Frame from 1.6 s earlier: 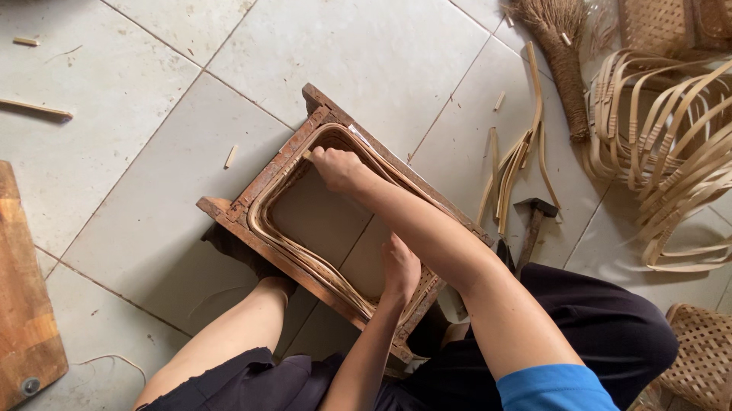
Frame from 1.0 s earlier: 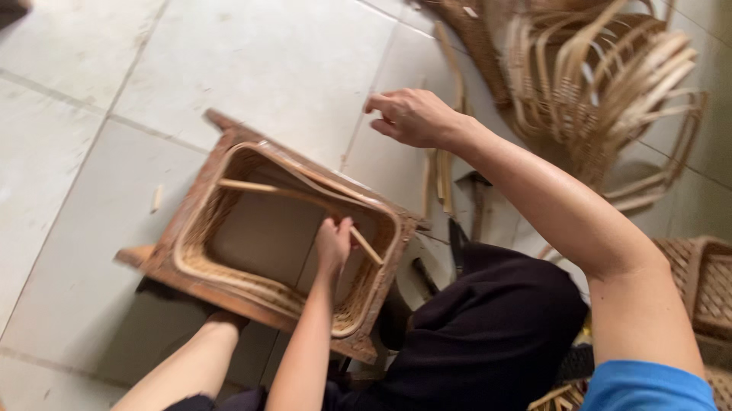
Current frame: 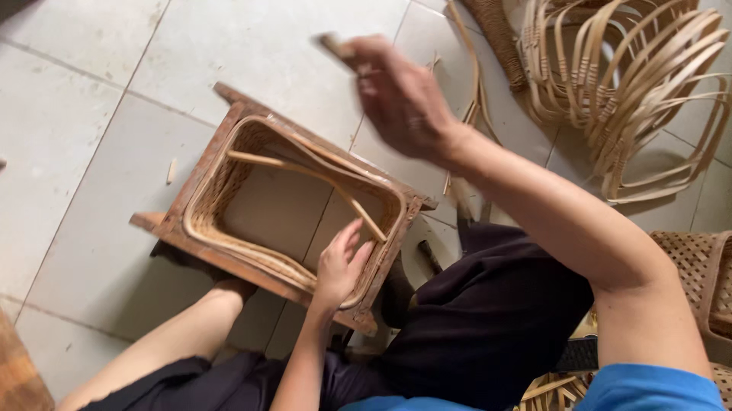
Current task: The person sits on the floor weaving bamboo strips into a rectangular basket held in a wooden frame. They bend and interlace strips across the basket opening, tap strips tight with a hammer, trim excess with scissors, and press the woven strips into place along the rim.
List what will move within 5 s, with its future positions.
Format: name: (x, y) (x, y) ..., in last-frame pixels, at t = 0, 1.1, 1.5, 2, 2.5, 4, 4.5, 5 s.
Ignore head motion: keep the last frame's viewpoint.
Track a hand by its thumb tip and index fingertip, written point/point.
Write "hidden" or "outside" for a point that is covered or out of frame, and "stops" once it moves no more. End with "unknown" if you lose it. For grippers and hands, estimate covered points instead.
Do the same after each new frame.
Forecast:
wooden frame holding a woven basket: (292, 211) (292, 211) (292, 211) (292, 211) (273, 136) (302, 188) stops
hammer with wooden handle: (484, 189) (484, 189) (484, 189) (484, 189) (484, 189) (480, 219) (446, 266) (429, 151)
long bamboo strip: (341, 51) (213, 168) (219, 177) (301, 164) stops
left hand: (370, 247)/(359, 222) (358, 226)/(356, 221) (356, 223)/(352, 212) (308, 192)/(309, 187) outside (336, 275)/(331, 237) (339, 275)/(335, 237) (307, 126)/(318, 114)
right hand: (360, 84)/(352, 64) (251, 172)/(251, 165) (257, 180)/(258, 174) (359, 290)/(363, 264) (363, 230)/(342, 207) (472, 224)/(473, 221) (448, 270)/(447, 251) (417, 147)/(423, 132)

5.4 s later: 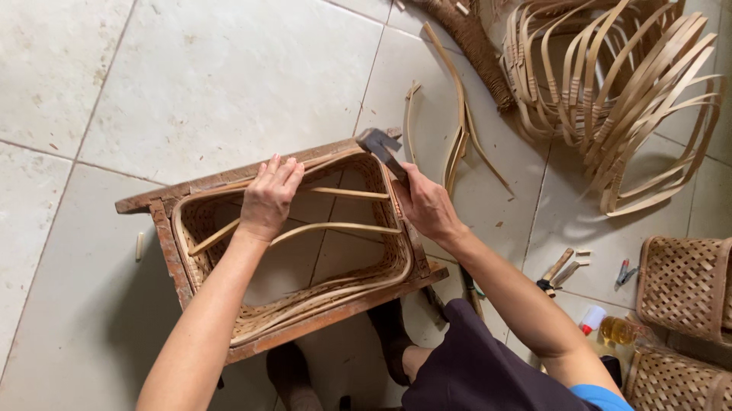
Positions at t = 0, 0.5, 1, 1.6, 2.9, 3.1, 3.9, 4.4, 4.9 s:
hammer with wooden handle: (404, 180) (441, 184) (483, 207) (478, 208) stops
short bamboo strip: hidden hidden (455, 179) (513, 164) (364, 235) (364, 236) (360, 235) (367, 257) (367, 257)
short bamboo strip: hidden hidden (452, 182) (452, 182) (452, 182) (452, 182) (452, 182) (442, 153) (419, 180)
left hand: (288, 176)/(299, 163) (288, 185)/(296, 165) (345, 331)/(329, 296) (348, 326)/(337, 294) (351, 322)/(337, 293) (336, 226)/(316, 202) (298, 171)/(295, 161) (331, 335)/(316, 305) (332, 324)/(322, 301)
right hand: (394, 180)/(399, 167) (430, 185)/(432, 181) (465, 199)/(484, 191) (536, 144)/(529, 141) (338, 168)/(339, 176) (334, 166)/(337, 169) (333, 177)/(334, 175) (431, 152)/(447, 131) (414, 90)/(400, 98)

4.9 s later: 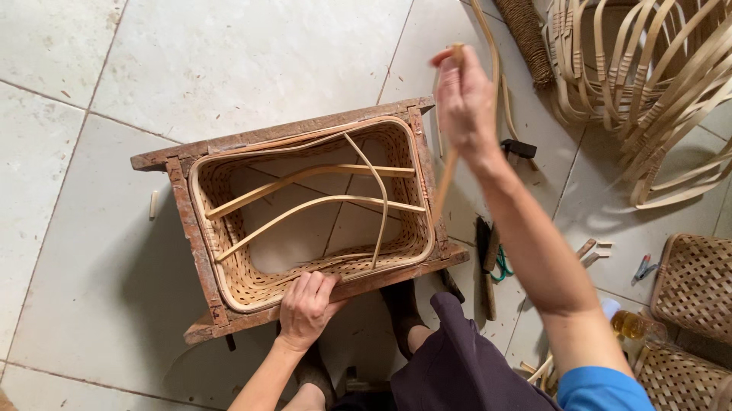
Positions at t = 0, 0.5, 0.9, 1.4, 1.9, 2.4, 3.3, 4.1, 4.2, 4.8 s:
short bamboo strip: (450, 160) (355, 210) (359, 212) (364, 217) (359, 216) (354, 194) stops
short curved bamboo strip: (438, 120) (438, 120) (438, 120) (438, 120) (438, 120) (436, 105) (309, 225) (322, 231) (327, 228) (306, 220)
left hand: (343, 299)/(335, 276) (344, 295)/(333, 282) (315, 154)/(304, 132) (310, 142)/(306, 132) (309, 139)/(305, 132) (257, 155)/(257, 148) (263, 156)/(258, 151) (266, 155)/(258, 151) (265, 155)/(259, 151) (250, 164)/(247, 158)
right hand: (451, 60)/(434, 69) (348, 132)/(341, 138) (338, 144)/(343, 149) (342, 151)/(343, 155) (333, 157)/(333, 152) (429, 143)/(441, 136) (295, 140)/(290, 145) (295, 156)/(303, 164) (301, 162)/(310, 167) (295, 176)/(291, 159)

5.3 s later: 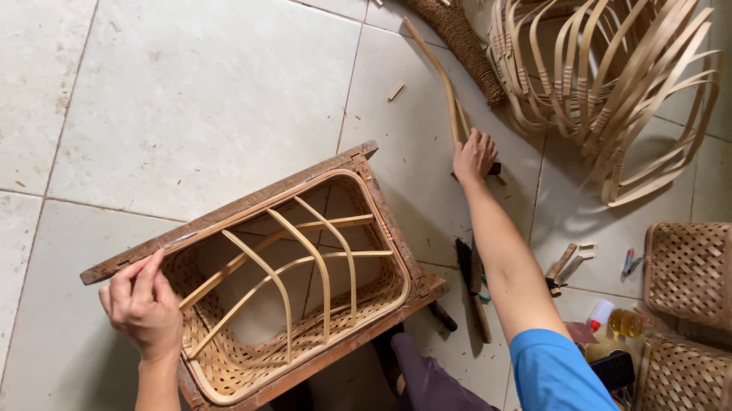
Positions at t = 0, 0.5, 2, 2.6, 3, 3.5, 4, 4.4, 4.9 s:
hammer with wooden handle: (476, 263) (476, 263) (476, 263) (476, 263) (476, 263) (471, 199) (96, 297) (118, 290) (153, 271)
short bent bamboo strip: (465, 126) (444, 129) (272, 269) (269, 275) (240, 278) stops
long bent bamboo strip: (445, 78) (400, 90) stops
left hand: (156, 274)/(161, 257) (131, 258)/(135, 256) (197, 215)/(189, 211) (191, 220)/(183, 214) (162, 252)/(158, 243) (229, 339)/(190, 316) (227, 328)/(199, 306) (229, 326)/(202, 305) (194, 273)/(174, 251)
right hand: (457, 136)/(473, 124) (446, 135)/(453, 128) (234, 211)/(246, 211) (245, 234)/(247, 225) (448, 189)/(454, 172) (468, 181)/(479, 167) (259, 226)/(234, 201) (261, 230)/(231, 207) (302, 216)/(276, 190)

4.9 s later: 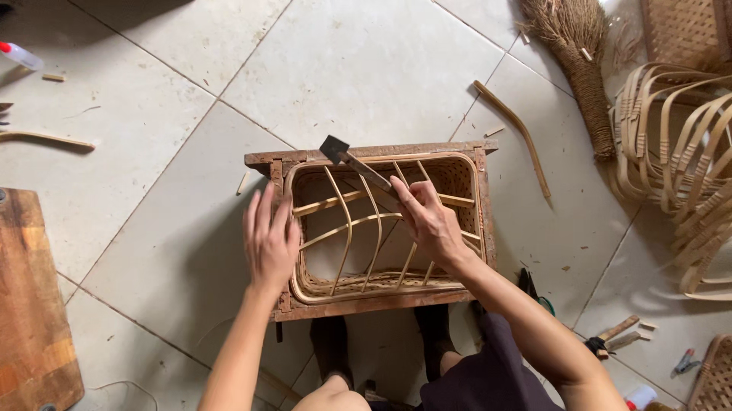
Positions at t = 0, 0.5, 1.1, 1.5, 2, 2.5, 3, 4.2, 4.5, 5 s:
hammer with wooden handle: (377, 180) (434, 189) (508, 211) (504, 251) (513, 294) (496, 327) (450, 323) (336, 292) (337, 291) (359, 217)
left hand: (294, 218)/(289, 194) (319, 192)/(349, 161) (315, 194)/(342, 162) (313, 198)/(337, 165) (277, 292)/(262, 265) (287, 294)/(270, 275) (293, 292)/(276, 270) (246, 264)/(275, 258) (246, 266)/(275, 262) (279, 252)/(258, 232)
right hand: (401, 206)/(393, 175) (450, 215)/(448, 186) (506, 236)/(517, 209) (509, 281)/(521, 253) (514, 321)/(527, 297) (518, 367)/(519, 338) (481, 354)/(468, 318) (386, 297)/(353, 277) (385, 296)/(354, 276) (393, 230)/(379, 206)

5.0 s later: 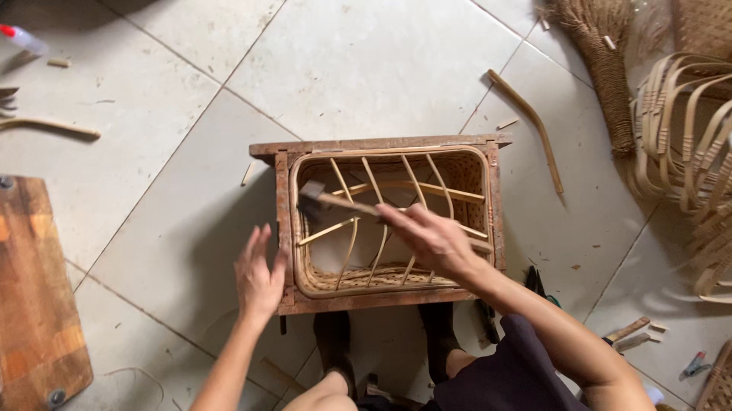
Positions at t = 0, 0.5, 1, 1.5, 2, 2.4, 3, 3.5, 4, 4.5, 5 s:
wooden frame holding a woven basket: (391, 223) (385, 232) (391, 253) (393, 256) (384, 247) (387, 240) stops
hammer with wooden handle: (366, 212) (544, 196) (520, 222) (525, 221) (536, 228) stops
short bamboo strip: (448, 201) (448, 201) (448, 201) (448, 201) (443, 245) (443, 256) hidden hidden hidden hidden hidden
short bamboo strip: (420, 196) (420, 196) (420, 196) (420, 196) (420, 196) (420, 196) (415, 260) (408, 280) (364, 246) (549, 216) (532, 242)
short curved bamboo strip: (381, 203) (381, 203) (381, 203) (381, 203) (381, 203) (381, 203) (381, 203) (378, 255) hidden hidden hidden
short bent bamboo strip: (355, 223) (355, 223) (355, 223) (355, 223) (355, 223) (355, 223) (355, 223) (355, 223) (348, 262) hidden hidden
left hand: (286, 245)/(265, 224) (373, 176)/(375, 150) (371, 230)/(374, 200) (378, 229)/(379, 202) (349, 188)/(350, 170) (301, 187)/(308, 178) (304, 192)/(311, 179) (306, 186)/(306, 183) (301, 189)/(297, 183) (364, 177)/(366, 174) (362, 185)/(362, 184)
right hand: (400, 225)/(387, 201) (535, 217)/(550, 214) (513, 234)/(529, 231) (521, 228)/(535, 225) (409, 196)/(418, 189) (406, 190)/(412, 200) (391, 190)/(392, 197) (352, 203)/(356, 207) (321, 209)/(323, 205) (540, 150)/(550, 149) (521, 204)/(526, 195)

